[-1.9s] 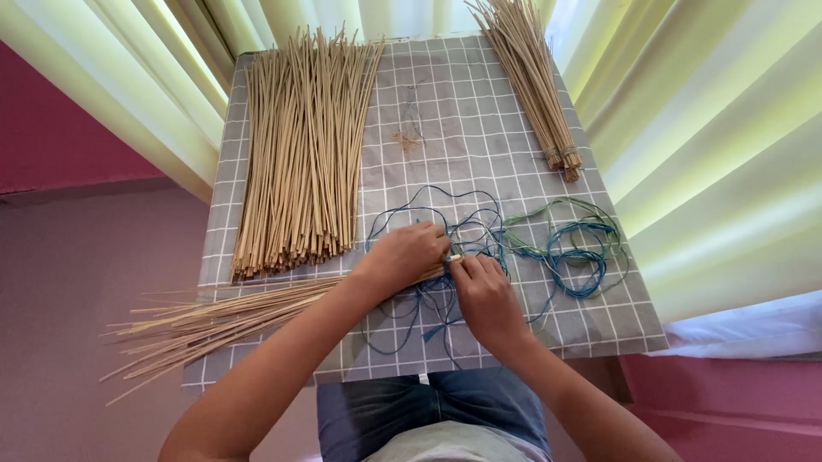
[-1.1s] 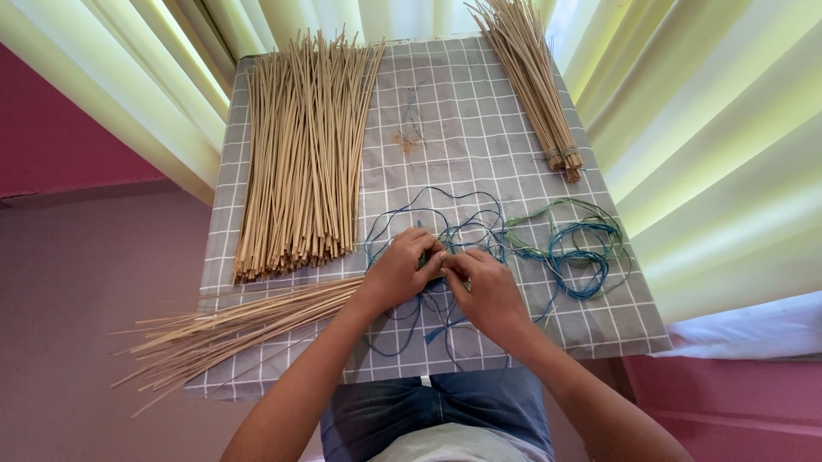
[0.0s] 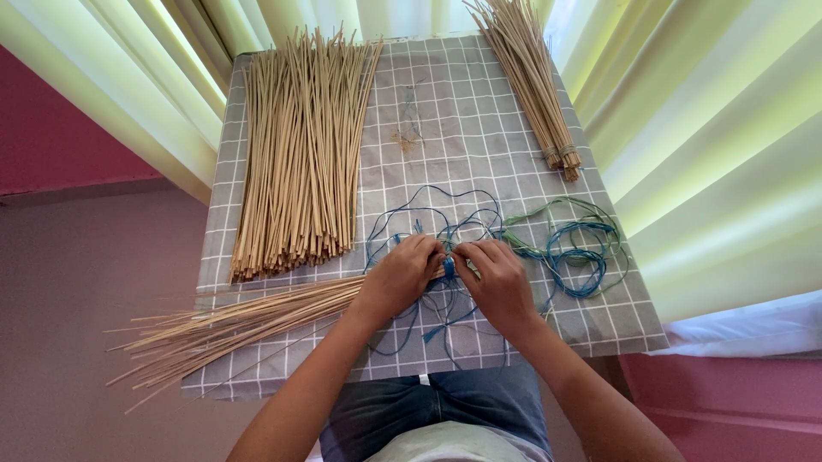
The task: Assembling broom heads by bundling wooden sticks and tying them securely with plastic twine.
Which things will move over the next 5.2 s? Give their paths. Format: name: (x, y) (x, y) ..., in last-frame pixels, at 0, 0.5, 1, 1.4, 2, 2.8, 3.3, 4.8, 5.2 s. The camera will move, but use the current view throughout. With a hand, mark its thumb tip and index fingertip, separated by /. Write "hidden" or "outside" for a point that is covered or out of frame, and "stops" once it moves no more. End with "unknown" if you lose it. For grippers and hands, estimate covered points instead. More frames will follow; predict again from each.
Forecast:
left hand: (439, 255)/(437, 257) (438, 255)/(437, 254) (439, 254)/(439, 254) (440, 255)/(440, 255) (440, 257)/(439, 255) (444, 260)/(445, 256) (442, 260)/(444, 258) (444, 258)/(439, 257) (418, 253)/(424, 238)
right hand: (456, 256)/(458, 249) (454, 259)/(451, 255) (453, 263)/(452, 263) (448, 264)/(453, 262) (454, 253)/(459, 255) (466, 242)/(471, 243) (458, 256)/(457, 255) (457, 283)/(458, 278) (468, 282)/(467, 277)

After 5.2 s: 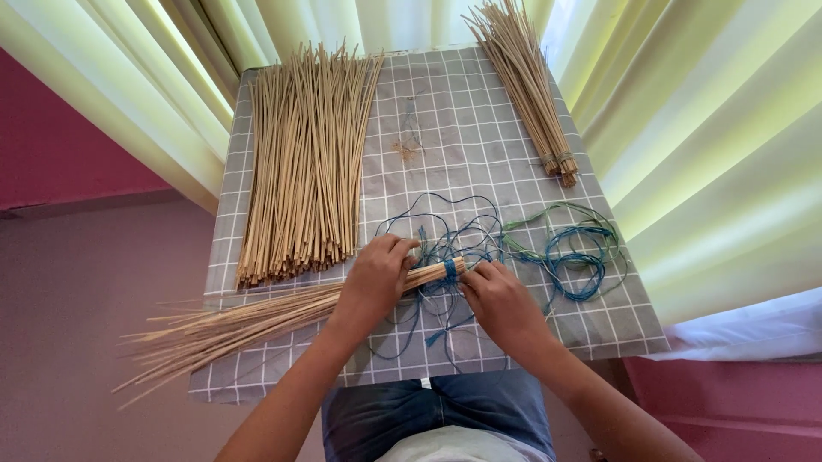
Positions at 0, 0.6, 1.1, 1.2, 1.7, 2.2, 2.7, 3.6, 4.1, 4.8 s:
stick bundle tied with blue twine: (295, 311) (294, 310) (292, 310) (293, 308) (320, 328) (345, 302) (506, 93) (499, 90) stops
blue plastic twine tie: (450, 269) (450, 269) (447, 270) (445, 265) (494, 318) (579, 433) (533, 205) (533, 174) (534, 160) (534, 160)
left hand: (413, 256)/(419, 242) (399, 295)/(396, 267) (390, 297)/(389, 274) (385, 290)/(384, 272) (408, 326)/(412, 315) (479, 373)/(497, 379) (437, 278)/(431, 250) (392, 282)/(389, 273) (317, 174)/(299, 182) (345, 192)/(342, 202)
right hand: (463, 285)/(462, 280) (484, 266)/(481, 255) (500, 256)/(492, 248) (519, 248)/(508, 239) (475, 317)/(446, 321) (468, 320)/(432, 333) (503, 119)/(520, 105) (502, 107)/(512, 98) (455, 121)/(467, 107) (377, 205)/(377, 201)

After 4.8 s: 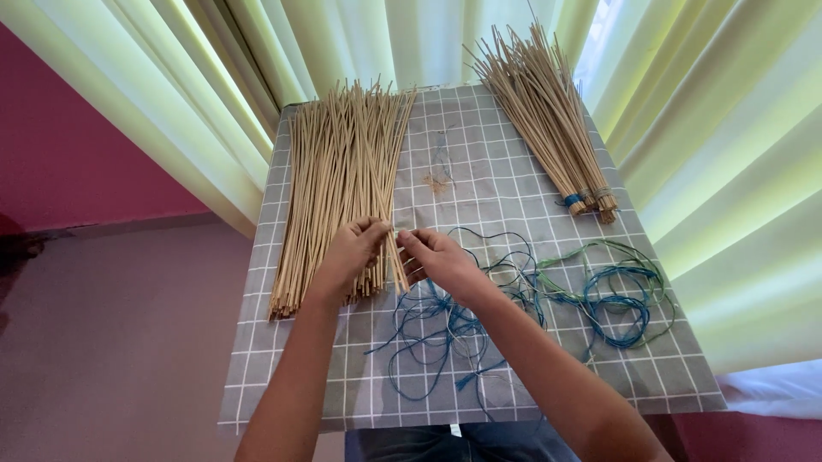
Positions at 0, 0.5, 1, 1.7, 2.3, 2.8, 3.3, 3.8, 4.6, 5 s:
small bunch of loose wooden sticks: (389, 205) (394, 186) (413, 181) (430, 144) (442, 142) (438, 140) (444, 146) (460, 144) (451, 143) (452, 141)
left hand: (383, 231)/(378, 240) (410, 230)/(410, 231) (419, 228)/(421, 224) (366, 207)/(350, 218) (373, 199)/(373, 206) (425, 190)/(423, 192) (424, 189)/(422, 193) (353, 186)/(351, 190) (335, 195)/(332, 207) (356, 174)/(360, 180)
right hand: (415, 247)/(415, 242) (438, 235)/(435, 235) (430, 245)/(419, 244) (437, 202)/(427, 200) (443, 205)/(435, 205) (433, 208)/(432, 212) (443, 201)/(436, 207) (452, 198)/(448, 210) (450, 200)/(443, 211) (450, 197)/(441, 210)

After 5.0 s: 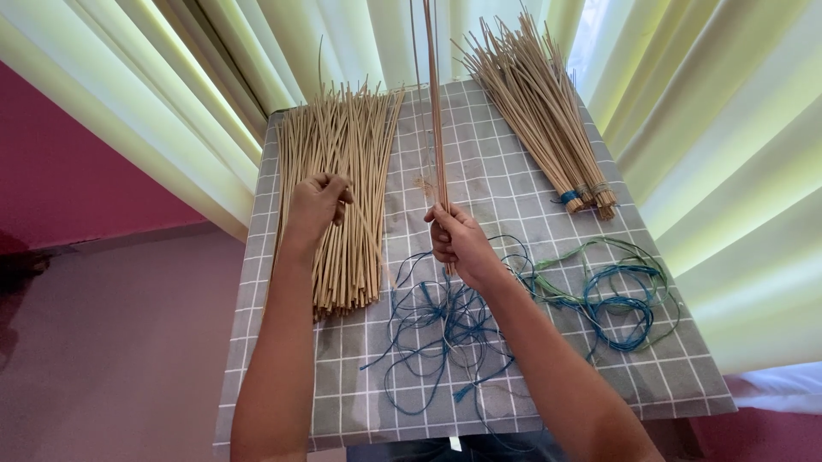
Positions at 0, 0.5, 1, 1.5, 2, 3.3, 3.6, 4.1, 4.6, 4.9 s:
small bunch of loose wooden sticks: (439, 145) (437, 151) (433, 148) (431, 140) (437, 141) (446, 155) (444, 154) (451, 153) (446, 156) (454, 156)
left hand: (341, 182)/(346, 188) (376, 196)/(374, 194) (363, 184)/(363, 185) (369, 143)/(365, 155) (370, 137)/(357, 144) (381, 177)/(373, 192) (384, 224)/(376, 227) (375, 210)/(374, 220) (393, 194)/(394, 206) (398, 221)/(376, 225)

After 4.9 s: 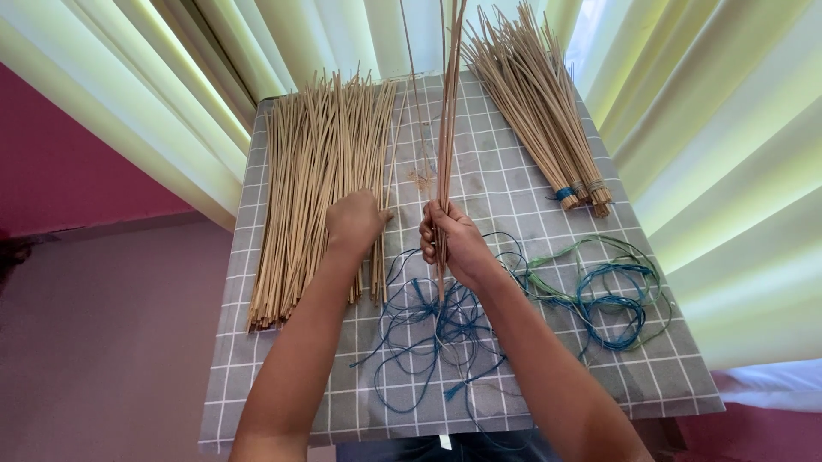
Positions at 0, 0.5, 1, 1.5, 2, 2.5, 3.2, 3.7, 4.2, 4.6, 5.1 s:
small bunch of loose wooden sticks: (446, 149) (448, 149) (456, 146) (426, 147) (439, 146) (442, 146) (425, 145) (457, 145) (422, 144) (446, 146) (442, 146)
left hand: (387, 214)/(365, 218) (360, 199)/(359, 209) (397, 184)/(393, 187) (397, 167)/(401, 174) (371, 211)/(363, 217) (373, 192)/(373, 202) (412, 180)/(411, 185) (376, 212)/(362, 217) (404, 182)/(406, 187) (363, 198)/(340, 201) (340, 200)/(328, 203)
right hand: (434, 197)/(428, 215) (436, 198)/(430, 214) (437, 195)/(430, 208) (425, 206)/(423, 215) (437, 197)/(427, 210) (439, 197)/(428, 210) (420, 203)/(425, 216) (441, 196)/(437, 203) (417, 203)/(420, 220) (432, 196)/(429, 213) (432, 196)/(429, 214)

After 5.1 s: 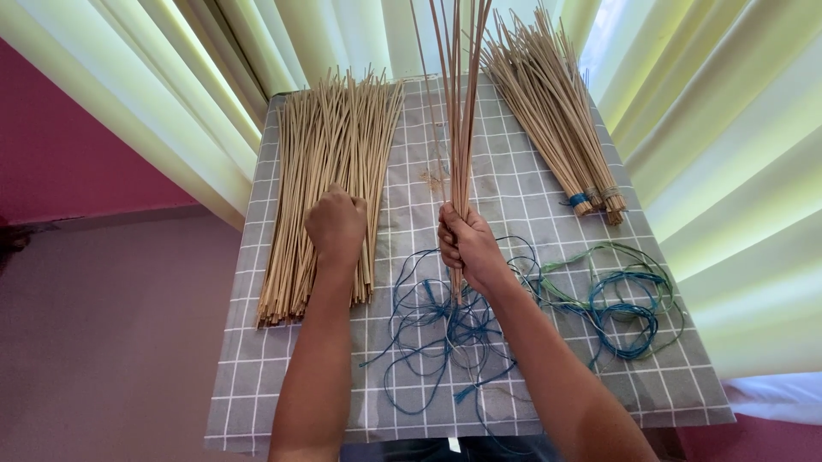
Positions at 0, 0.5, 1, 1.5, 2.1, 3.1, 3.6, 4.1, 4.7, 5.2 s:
small bunch of loose wooden sticks: (460, 151) (443, 150) (451, 151) (452, 156) (453, 166) (470, 167) (465, 167) (461, 161) (453, 161) (436, 155)
left hand: (353, 201)/(340, 204) (404, 181)/(405, 188) (366, 211)/(351, 211) (348, 197)/(342, 204) (408, 144)/(418, 149) (433, 171)/(424, 183) (371, 140)/(365, 165) (357, 180)/(350, 185) (363, 195)/(359, 207) (420, 192)/(417, 201)
right hand: (448, 201)/(444, 219) (438, 206)/(427, 218) (440, 205)/(435, 220) (448, 202)/(441, 218) (442, 207)/(437, 218) (456, 204)/(450, 215) (451, 206)/(446, 216) (449, 207)/(441, 216) (446, 210)/(438, 220) (429, 214)/(431, 236)

